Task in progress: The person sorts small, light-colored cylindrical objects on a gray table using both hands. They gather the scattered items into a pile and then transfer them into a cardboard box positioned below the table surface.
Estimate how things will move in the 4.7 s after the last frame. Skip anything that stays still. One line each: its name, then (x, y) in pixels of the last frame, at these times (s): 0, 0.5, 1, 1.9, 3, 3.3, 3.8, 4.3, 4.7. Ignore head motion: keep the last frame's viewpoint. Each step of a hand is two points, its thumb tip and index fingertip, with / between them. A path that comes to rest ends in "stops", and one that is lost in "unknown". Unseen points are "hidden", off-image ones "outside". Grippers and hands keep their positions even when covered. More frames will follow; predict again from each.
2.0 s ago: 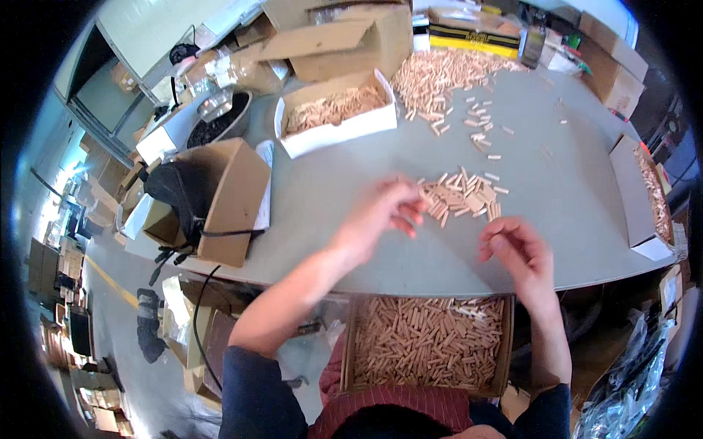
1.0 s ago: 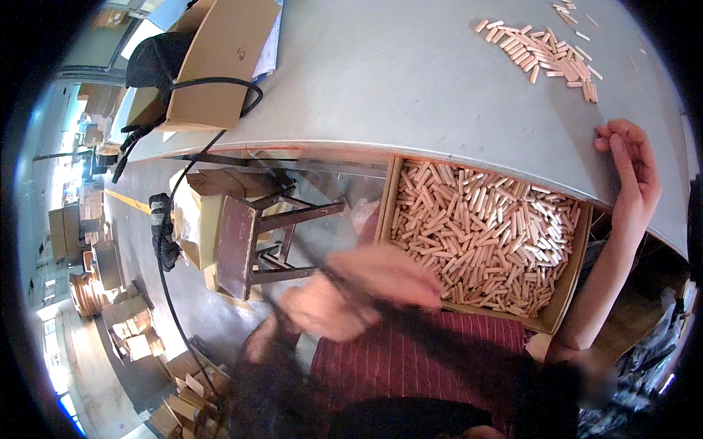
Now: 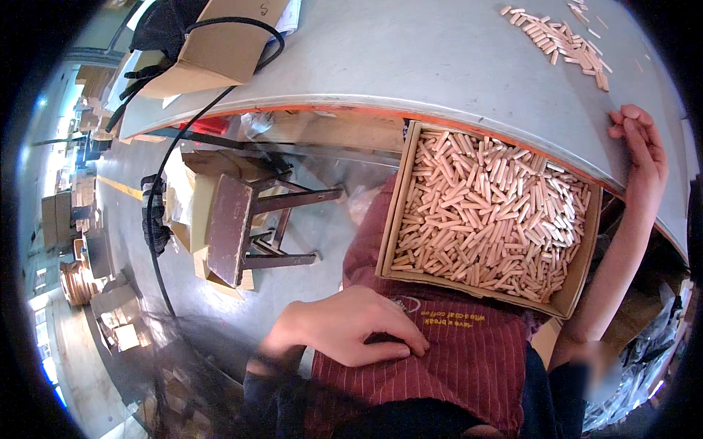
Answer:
left hand: (404, 355)/(420, 350) (425, 278)/(441, 262) (430, 331)/(466, 317) (453, 318)/(478, 304) (387, 298)/(405, 287) (376, 253)/(392, 239) (425, 282)/(450, 268) (431, 271)/(452, 258) (440, 247)/(471, 219)
right hand: (628, 120)/(621, 105) (627, 121)/(621, 107) (626, 123)/(620, 108) (624, 123)/(619, 110) (471, 344)/(458, 332) (468, 348)/(455, 333) (462, 347)/(451, 331) (460, 346)/(450, 330) (460, 344)/(451, 325)

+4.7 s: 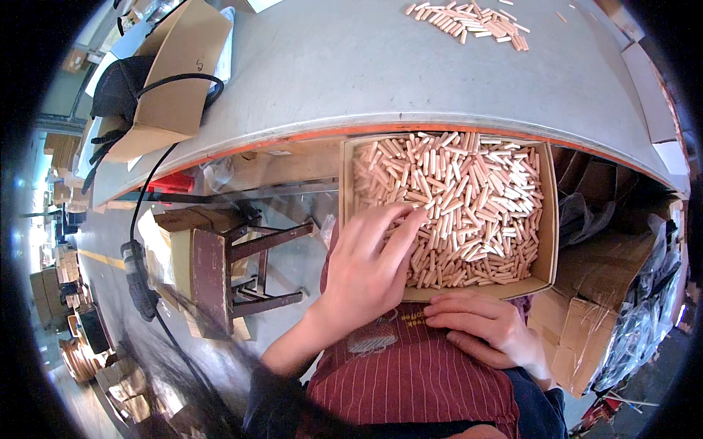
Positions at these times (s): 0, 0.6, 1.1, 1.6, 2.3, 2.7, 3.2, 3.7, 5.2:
left hand: (402, 249)/(422, 213) (431, 256)/(451, 214) (438, 265)/(461, 239) (454, 214)/(473, 201) (448, 216)/(470, 204) (384, 230)/(397, 223) (332, 222)/(344, 214) (335, 230)/(345, 219) (397, 266)/(401, 248)
right hand: (449, 337)/(433, 320) (450, 337)/(434, 316) (449, 337)/(435, 319) (449, 337)/(432, 318) (452, 337)/(430, 314) (451, 335)/(431, 316) (458, 306)/(437, 285) (474, 288)/(449, 272) (456, 301)/(437, 286)

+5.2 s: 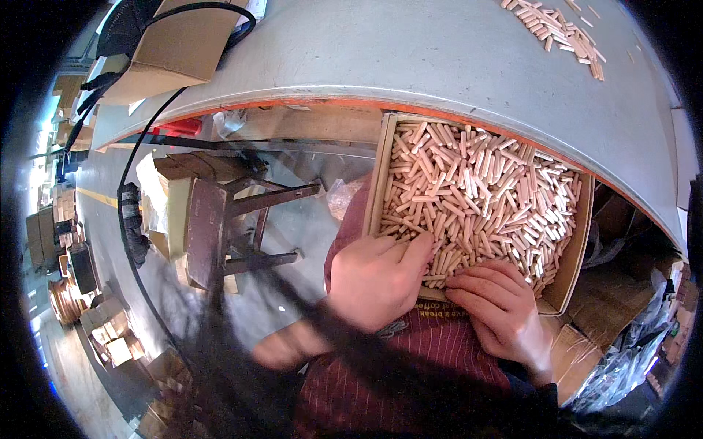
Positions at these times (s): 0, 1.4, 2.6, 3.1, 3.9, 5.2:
small bunch of wooden dowels: hidden (351, 202) hidden (344, 202) hidden (272, 102)
left hand: (418, 262)/(427, 245) (326, 187)/(353, 175) (358, 197)/(373, 188) (348, 206)/(363, 185) (416, 255)/(426, 246) (260, 65)/(266, 91)
right hand: (468, 309)/(455, 293) (478, 258)/(466, 214) (529, 279)/(519, 271) (540, 257)/(532, 240) (499, 254)/(489, 219) (483, 235)/(468, 196)

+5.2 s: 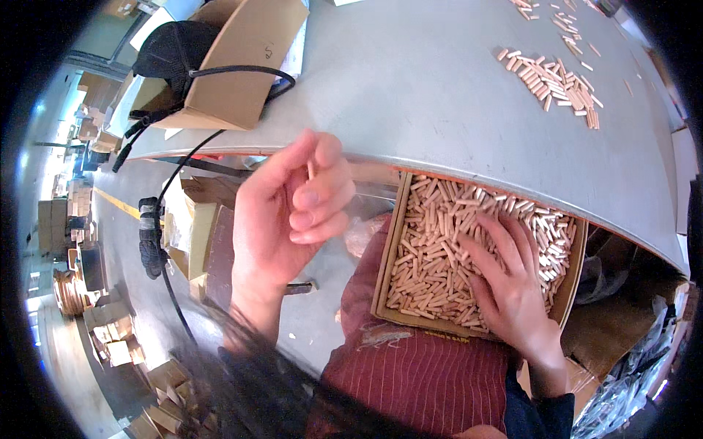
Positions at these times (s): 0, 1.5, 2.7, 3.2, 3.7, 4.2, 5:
small bunch of wooden dowels: (311, 169) hidden (445, 278) (430, 278) (414, 277) (393, 277) (411, 61)
left hand: (299, 133)/(307, 162) (429, 306)/(433, 300) (436, 280)/(443, 267) (446, 299)/(481, 274) (407, 277)/(423, 274) (405, 232)/(432, 243) (416, 30)/(441, 42)
right hand: (483, 277)/(470, 244) (533, 254)/(522, 231) (568, 294)/(569, 275) (566, 294)/(568, 274) (565, 294)/(562, 278) (565, 292)/(568, 272) (556, 286)/(565, 259)

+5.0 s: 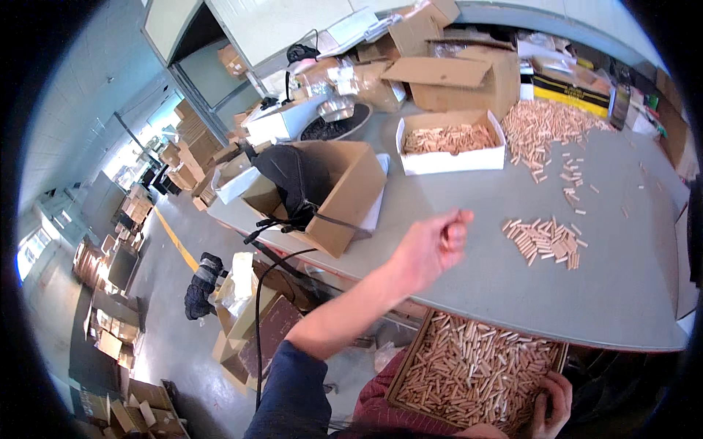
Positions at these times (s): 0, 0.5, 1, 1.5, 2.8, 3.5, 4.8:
left hand: (452, 211)/(467, 220) (477, 140)/(487, 135) (438, 343)/(467, 328) (443, 374)/(475, 346) (416, 393)/(438, 392) (453, 383)/(469, 373) (455, 342)/(460, 348)
right hand: (540, 396)/(549, 374) (544, 402)/(544, 390) (546, 402)/(544, 392) (549, 399)/(547, 388) (549, 396)/(546, 388) (550, 397)/(547, 388) (552, 398)/(553, 382)

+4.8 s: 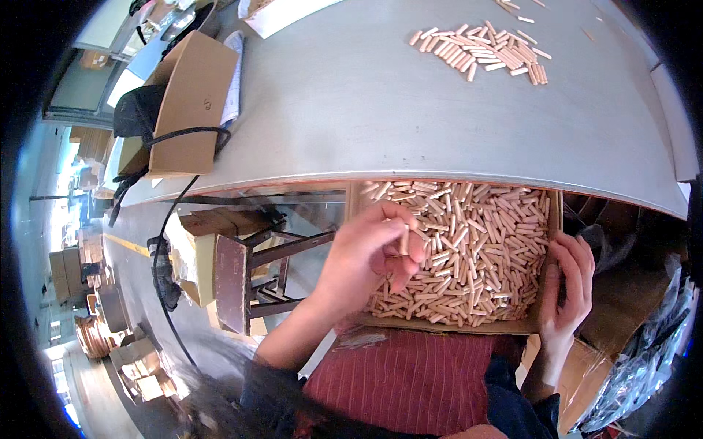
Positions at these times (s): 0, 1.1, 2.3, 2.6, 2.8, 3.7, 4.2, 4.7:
left hand: (396, 220)/(408, 225) (410, 272)/(435, 257) (430, 269)/(459, 254) (420, 240)/(440, 226) (386, 226)/(398, 210) (339, 241)/(341, 219) (349, 240)/(352, 221) (348, 237)/(354, 224)
right hand: (556, 268)/(553, 248) (504, 316)/(490, 303) (495, 352)/(489, 337) (497, 347)/(491, 330) (505, 343)/(496, 328) (525, 277)/(501, 217) (481, 315)/(451, 279) (477, 363)/(454, 331)

